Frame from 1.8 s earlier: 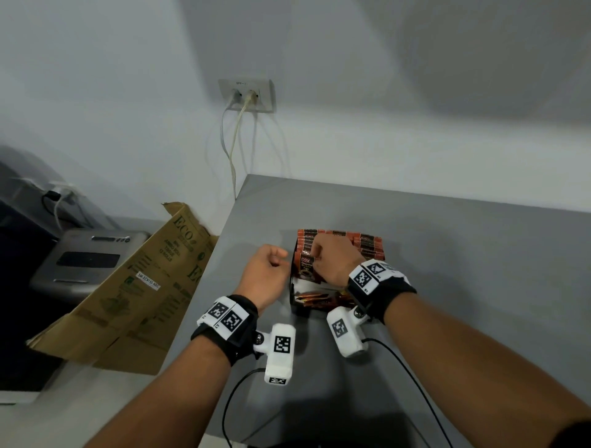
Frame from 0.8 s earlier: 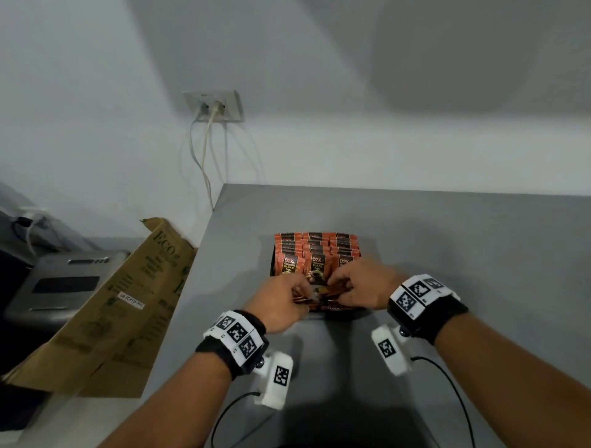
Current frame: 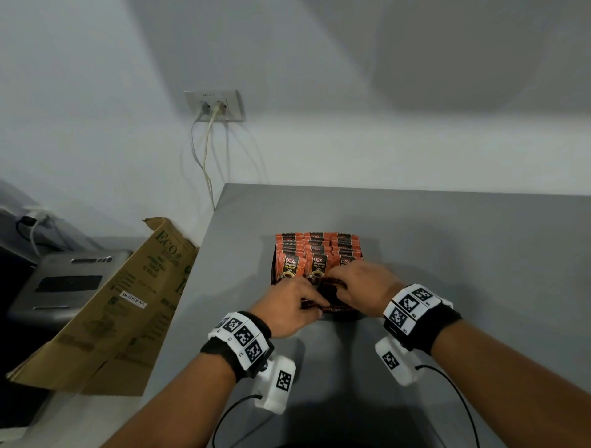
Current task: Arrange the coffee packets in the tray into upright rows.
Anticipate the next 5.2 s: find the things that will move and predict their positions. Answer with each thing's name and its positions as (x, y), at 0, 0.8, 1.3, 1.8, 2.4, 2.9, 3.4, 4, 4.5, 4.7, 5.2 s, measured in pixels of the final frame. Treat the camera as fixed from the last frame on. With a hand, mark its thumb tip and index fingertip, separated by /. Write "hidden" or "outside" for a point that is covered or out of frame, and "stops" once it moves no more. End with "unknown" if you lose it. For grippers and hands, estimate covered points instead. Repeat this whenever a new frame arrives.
bunch of orange coffee packets: (323, 294) (327, 273) (319, 246) (319, 250) (319, 241) (319, 237) (301, 239) (320, 238) (322, 238) (331, 232) (331, 233)
left hand: (323, 313)/(331, 306) (319, 301)/(327, 291) (327, 231)/(338, 225) (330, 247)/(335, 233) (333, 248)/(329, 220) (325, 243)/(324, 229) (309, 242)/(304, 236) (298, 234)/(308, 228) (318, 256)/(321, 227) (320, 256)/(318, 224) (309, 240)/(310, 218)
right hand: (337, 289)/(329, 282) (343, 275)/(332, 267) (322, 248)/(325, 233) (313, 280)/(309, 221) (342, 238)/(337, 212) (341, 233)/(331, 228) (344, 248)/(332, 235) (351, 236)/(339, 228) (340, 235)/(331, 229) (358, 215)/(346, 207) (359, 223)/(353, 218)

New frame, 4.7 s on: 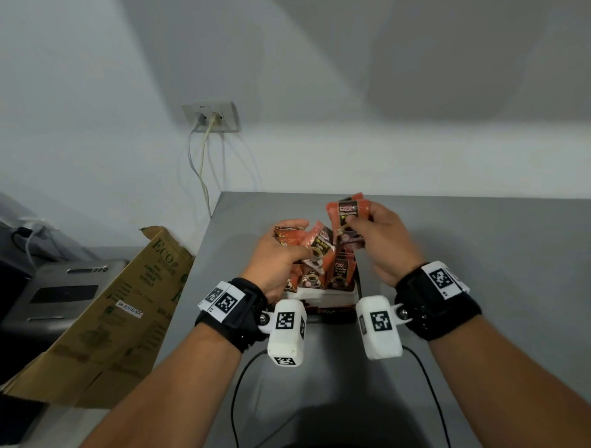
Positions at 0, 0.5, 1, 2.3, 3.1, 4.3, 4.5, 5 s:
bunch of orange coffee packets: (323, 236) (323, 236) (324, 233) (317, 242) (312, 241) (279, 242) (272, 248) (277, 257)
orange-black coffee packet: hidden hidden hidden hidden hidden (329, 234) (338, 271) (338, 275)
left hand: (314, 258)/(311, 228) (302, 243)/(303, 222) (312, 253)/(306, 230) (294, 232)/(306, 230) (319, 238)/(329, 238) (294, 231)/(288, 219) (283, 238)/(279, 225) (282, 254)/(285, 235)
right hand: (349, 219)/(337, 211) (350, 226)/(344, 221) (339, 225)/(330, 219) (339, 235)/(329, 232) (314, 252)/(311, 245) (341, 229)/(339, 225) (348, 266)/(342, 263) (348, 270)/(340, 265)

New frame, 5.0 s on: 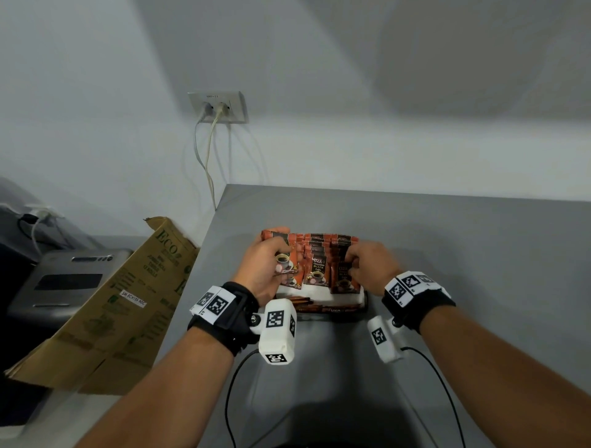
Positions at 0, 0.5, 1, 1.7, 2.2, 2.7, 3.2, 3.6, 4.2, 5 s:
bunch of orange coffee packets: (283, 253) (301, 246) (271, 254) (276, 256) (280, 251) (270, 252) (246, 253) (265, 261) (251, 260) (269, 249)
orange-black coffee packet: hidden (315, 248) (316, 270) (317, 271) (315, 275) hidden hidden hidden hidden hidden
left hand: (288, 251)/(291, 231) (323, 262)/(311, 239) (283, 259)/(278, 248) (284, 273)/(288, 254) (299, 267)/(289, 239) (294, 267)/(284, 234) (260, 261)/(259, 244) (273, 269)/(269, 248) (256, 273)/(258, 249) (288, 257)/(285, 247)
right hand: (354, 268)/(346, 263) (326, 244)/(319, 238) (329, 266)/(322, 265) (332, 263)/(326, 265) (295, 250)/(292, 242) (283, 248)/(277, 243) (304, 265)/(295, 266) (298, 253)/(293, 255) (302, 264)/(292, 265) (328, 243)/(326, 234)

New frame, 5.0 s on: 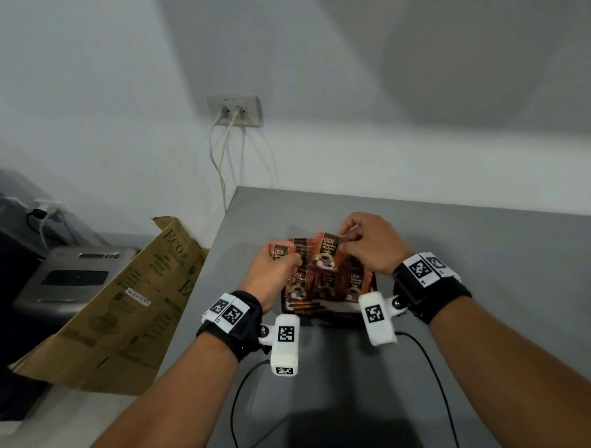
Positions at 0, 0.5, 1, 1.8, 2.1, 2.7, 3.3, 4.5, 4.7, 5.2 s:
bunch of orange coffee packets: (282, 253) (291, 267) hidden hidden hidden hidden hidden hidden hidden hidden
orange-black coffee packet: (326, 252) (331, 277) hidden hidden hidden hidden hidden hidden hidden hidden
orange-black coffee packet: hidden hidden (340, 260) (331, 285) (331, 285) (331, 285) (331, 285) hidden hidden hidden
bunch of orange coffee packets: (314, 308) (314, 308) (314, 308) (329, 311) (328, 310) (346, 301) (342, 301) (323, 274) (329, 259) (328, 269)
left hand: (300, 261)/(297, 251) (295, 274)/(293, 261) (320, 272)/(315, 257) (313, 317)/(320, 289) (309, 314)/(318, 293) (312, 313)/(317, 299) (314, 312)/(318, 304) (286, 253)/(287, 256) (302, 247)/(306, 249) (334, 254)/(353, 250)
right hand: (341, 249)/(340, 240) (346, 276)/(339, 275) (351, 258)/(348, 251) (346, 309)/(346, 295) (349, 314)/(341, 309) (367, 291)/(353, 288) (363, 293)/(351, 293) (358, 273)/(353, 281) (353, 258)/(349, 246) (338, 264)/(333, 232)

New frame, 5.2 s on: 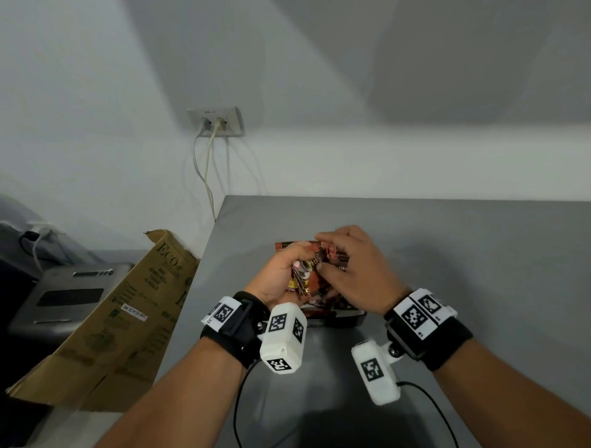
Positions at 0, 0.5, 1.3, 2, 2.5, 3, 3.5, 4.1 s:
bunch of orange coffee packets: (309, 269) (316, 275) (317, 262) (318, 260) (323, 265) (325, 278) (323, 284) (330, 286)
left hand: (315, 255)/(334, 249) (326, 269)/(330, 251) (324, 268)/(312, 244) (314, 276)/(307, 243) (316, 277)/(317, 250) (313, 273)/(305, 258) (317, 286)/(322, 272) (304, 280)/(309, 266)
right hand: (320, 264)/(314, 233) (314, 297)/(297, 241) (326, 260)/(322, 256) (332, 256)/(331, 251) (337, 263)/(331, 255) (346, 277)/(341, 260) (339, 282)/(331, 263) (357, 272)/(359, 257)

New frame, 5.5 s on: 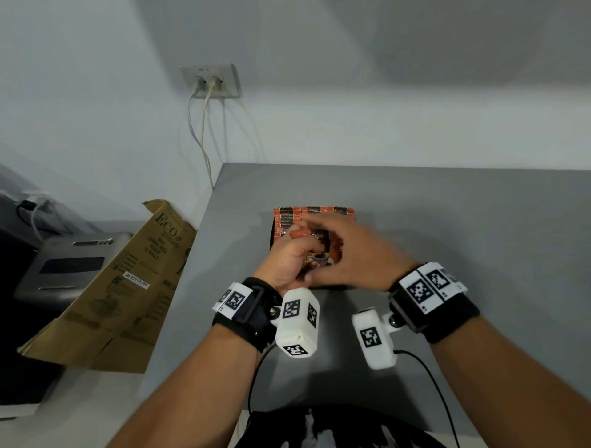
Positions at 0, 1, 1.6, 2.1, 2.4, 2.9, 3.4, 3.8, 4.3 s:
bunch of orange coffee packets: (318, 248) (287, 251) (280, 237) (266, 248) (274, 251) (251, 241) (249, 250) (252, 253) (262, 250)
orange-black coffee packet: hidden hidden (322, 237) (312, 252) (311, 252) (309, 256) hidden hidden hidden
orange-black coffee packet: hidden hidden hidden hidden hidden (283, 235) (283, 243) (286, 245) (284, 253)
left hand: (322, 251)/(327, 232) (286, 253)/(288, 234) (296, 240)/(287, 226) (273, 261)/(272, 240) (284, 263)/(283, 240) (258, 249)/(259, 235) (255, 262)/(257, 245) (256, 264)/(260, 248) (274, 259)/(268, 242)
right hand: (308, 274)/(301, 217) (355, 252)/(345, 245) (333, 227)/(329, 222) (324, 246)/(316, 245) (322, 242)/(315, 236) (300, 224)/(296, 225) (302, 234)/(297, 235) (305, 237)/(300, 238) (286, 235)/(284, 232)

